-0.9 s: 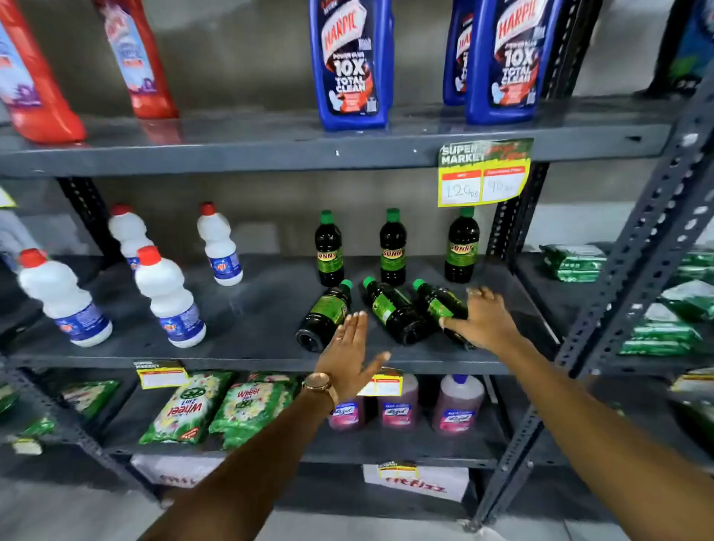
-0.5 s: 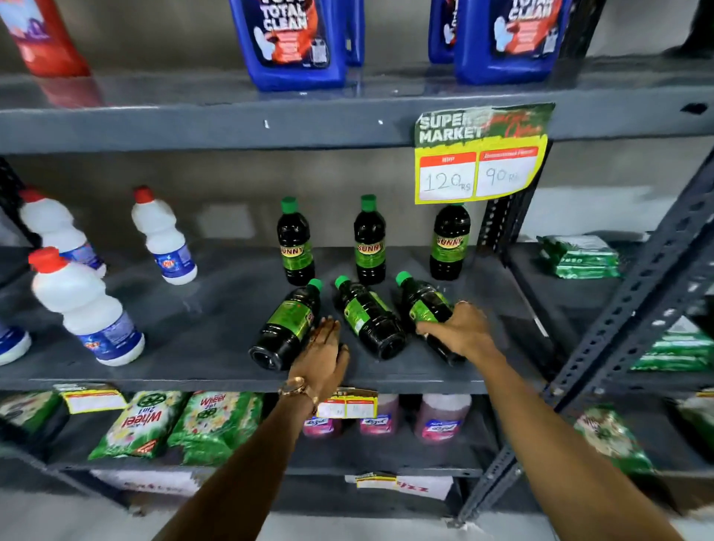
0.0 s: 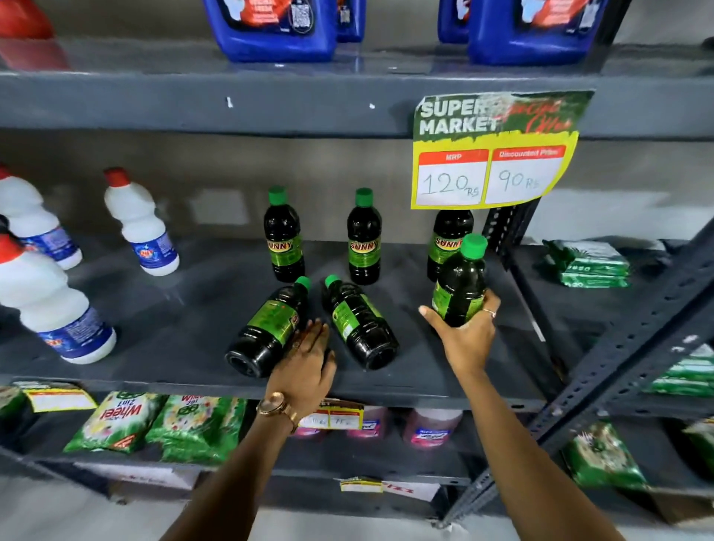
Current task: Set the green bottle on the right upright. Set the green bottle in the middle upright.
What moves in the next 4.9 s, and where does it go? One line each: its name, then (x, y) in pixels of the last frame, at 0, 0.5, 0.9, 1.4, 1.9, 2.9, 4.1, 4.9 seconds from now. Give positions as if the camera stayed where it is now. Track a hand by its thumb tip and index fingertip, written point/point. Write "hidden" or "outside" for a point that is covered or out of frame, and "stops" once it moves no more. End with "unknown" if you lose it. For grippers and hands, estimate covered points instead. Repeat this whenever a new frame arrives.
dark bottle with green cap and label: (460, 286) (463, 288) (463, 286) (464, 293) (476, 339) stops
dark bottle with green cap and label: (360, 323) (360, 323) (360, 323) (360, 323) (360, 323) (353, 321) (364, 290) (373, 340)
left hand: (331, 350)/(323, 319) (326, 353)/(326, 322) (328, 354)/(327, 321) (327, 355)/(327, 323) (326, 356)/(326, 323) (225, 325)/(227, 290) (238, 325)/(234, 296) (229, 354)/(223, 320)
right hand: (427, 313)/(476, 291) (433, 320)/(473, 293) (432, 321)/(474, 298) (433, 333)/(476, 317) (439, 380)/(487, 355) (337, 328)/(373, 309) (330, 318)/(372, 301) (335, 369)/(388, 351)

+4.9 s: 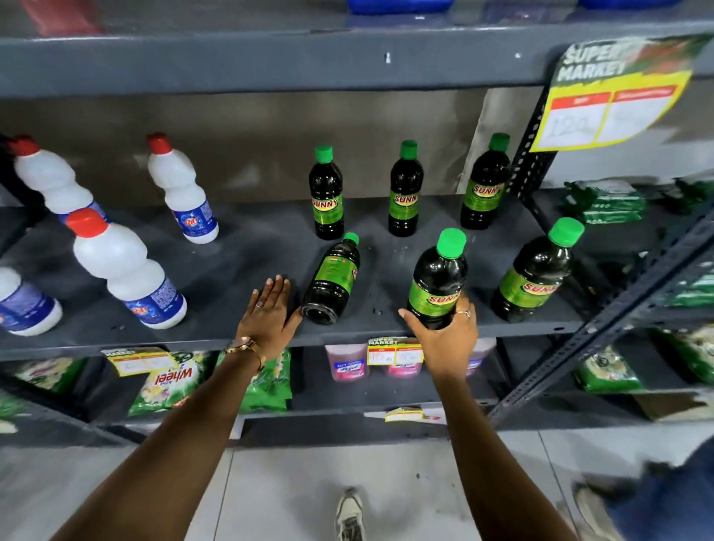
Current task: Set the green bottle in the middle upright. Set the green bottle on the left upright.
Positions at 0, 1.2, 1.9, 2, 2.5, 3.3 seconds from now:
dark bottle with green cap and label: (332, 280) (335, 257) (337, 233) (337, 237) (339, 247) (343, 283)
left hand: (298, 308)/(284, 278) (279, 288)/(265, 260) (281, 284)/(269, 256) (281, 284)/(268, 256) (281, 284)/(268, 258) (280, 289)/(270, 264)
right hand: (403, 311)/(446, 292) (315, 263)/(335, 268) (301, 264)/(346, 240) (305, 269)/(342, 243) (311, 287)/(340, 267) (322, 332)/(350, 291)

